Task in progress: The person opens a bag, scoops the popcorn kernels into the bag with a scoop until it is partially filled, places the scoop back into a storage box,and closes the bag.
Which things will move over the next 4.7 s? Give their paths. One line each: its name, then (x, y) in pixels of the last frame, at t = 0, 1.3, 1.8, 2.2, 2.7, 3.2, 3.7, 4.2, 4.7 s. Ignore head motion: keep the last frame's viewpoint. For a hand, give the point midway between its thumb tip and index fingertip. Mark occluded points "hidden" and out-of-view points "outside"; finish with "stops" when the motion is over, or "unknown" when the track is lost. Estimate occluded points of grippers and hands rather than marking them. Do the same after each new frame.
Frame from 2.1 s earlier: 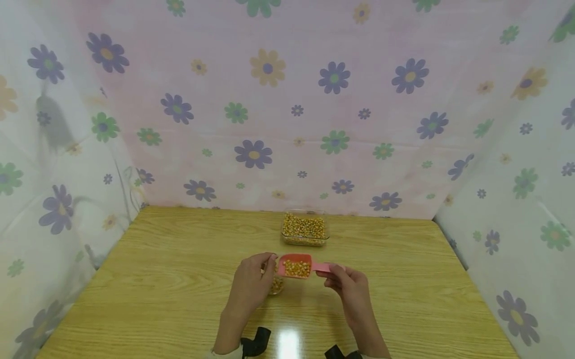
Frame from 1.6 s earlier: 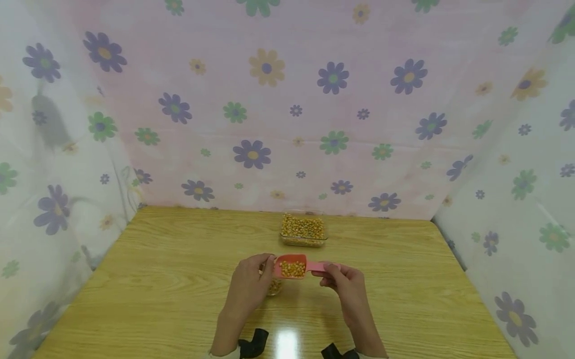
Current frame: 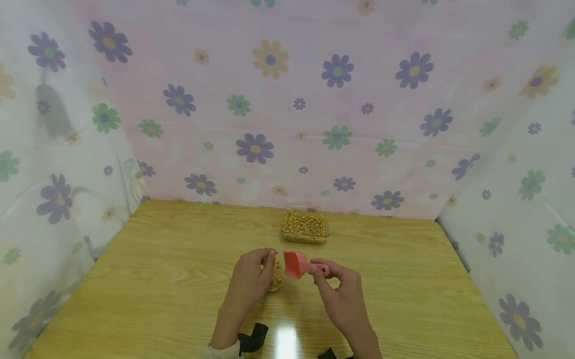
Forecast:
pink plastic scoop: (301, 265) (323, 249) (330, 232) (327, 227) (320, 227) (315, 225) (312, 226) stops
right hand: (303, 266) (329, 250) (332, 232) (331, 230) (328, 230) (324, 223) (322, 224) (324, 224) (326, 227)

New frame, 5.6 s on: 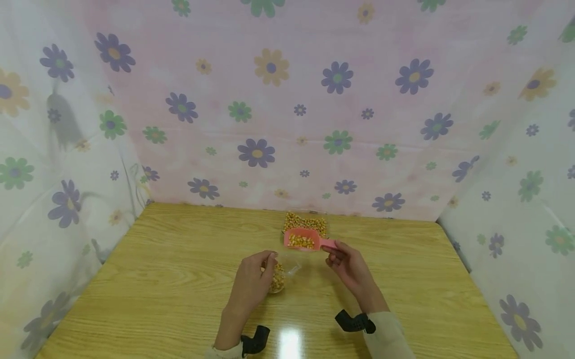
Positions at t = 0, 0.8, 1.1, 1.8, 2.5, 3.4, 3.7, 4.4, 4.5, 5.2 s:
pink plastic scoop: (308, 240) (307, 257) (304, 259) (304, 263) (322, 239) (316, 226) (312, 226) stops
right hand: (329, 242) (327, 252) (323, 254) (315, 258) (329, 238) (322, 226) (322, 224) (322, 224) (323, 225) (328, 230)

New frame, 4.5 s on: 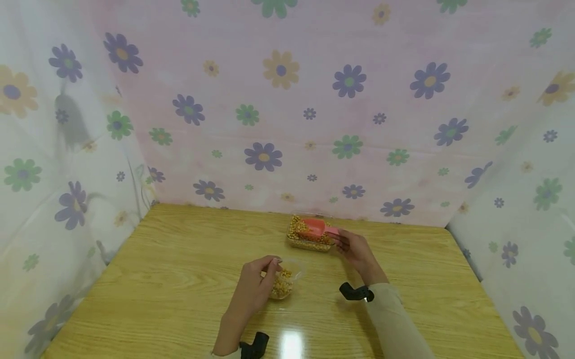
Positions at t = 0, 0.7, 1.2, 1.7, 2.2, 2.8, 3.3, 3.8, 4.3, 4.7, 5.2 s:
pink plastic scoop: (317, 229) (317, 231) (315, 242) (311, 252) (312, 263) (307, 268) (309, 271) (315, 263) (331, 230) (336, 228) (324, 233)
right hand: (330, 229) (335, 236) (334, 246) (332, 251) (333, 258) (322, 262) (319, 266) (331, 258) (349, 236) (344, 231) (333, 233)

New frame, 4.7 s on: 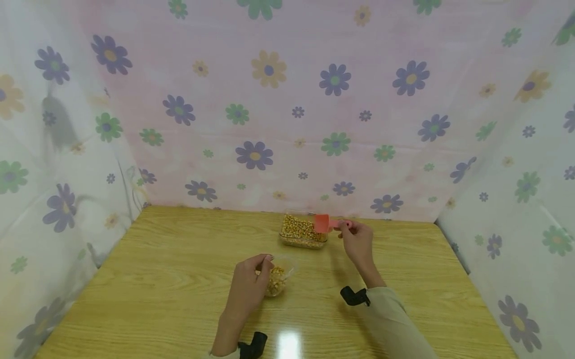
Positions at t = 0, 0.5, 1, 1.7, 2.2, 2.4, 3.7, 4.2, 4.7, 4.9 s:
pink plastic scoop: (327, 224) (315, 230) (310, 230) (313, 228) (314, 239) (313, 248) (303, 260) (315, 247) (323, 234) (322, 233)
right hand: (334, 227) (325, 230) (321, 228) (326, 231) (334, 243) (333, 249) (317, 256) (332, 246) (339, 234) (337, 232)

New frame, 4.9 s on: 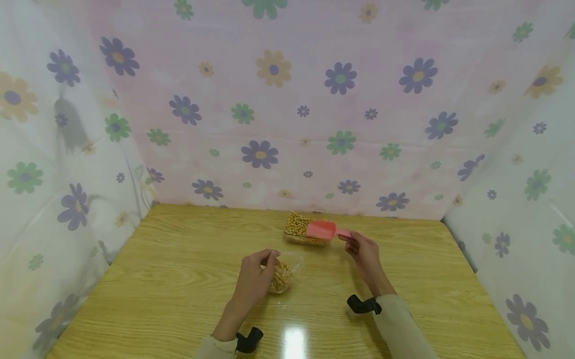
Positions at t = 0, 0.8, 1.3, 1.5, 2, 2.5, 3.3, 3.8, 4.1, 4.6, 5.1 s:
clear zip bag with popcorn kernels: (280, 274) (280, 276) (282, 278) (282, 278) (280, 276) (301, 266) (307, 264) stops
left hand: (273, 255) (274, 257) (273, 265) (270, 267) (268, 260) (279, 252) (285, 250) (288, 248) (289, 249) (293, 250) (295, 250)
right hand: (342, 230) (336, 229) (327, 251) (302, 267) (295, 268) (308, 252) (315, 247) stops

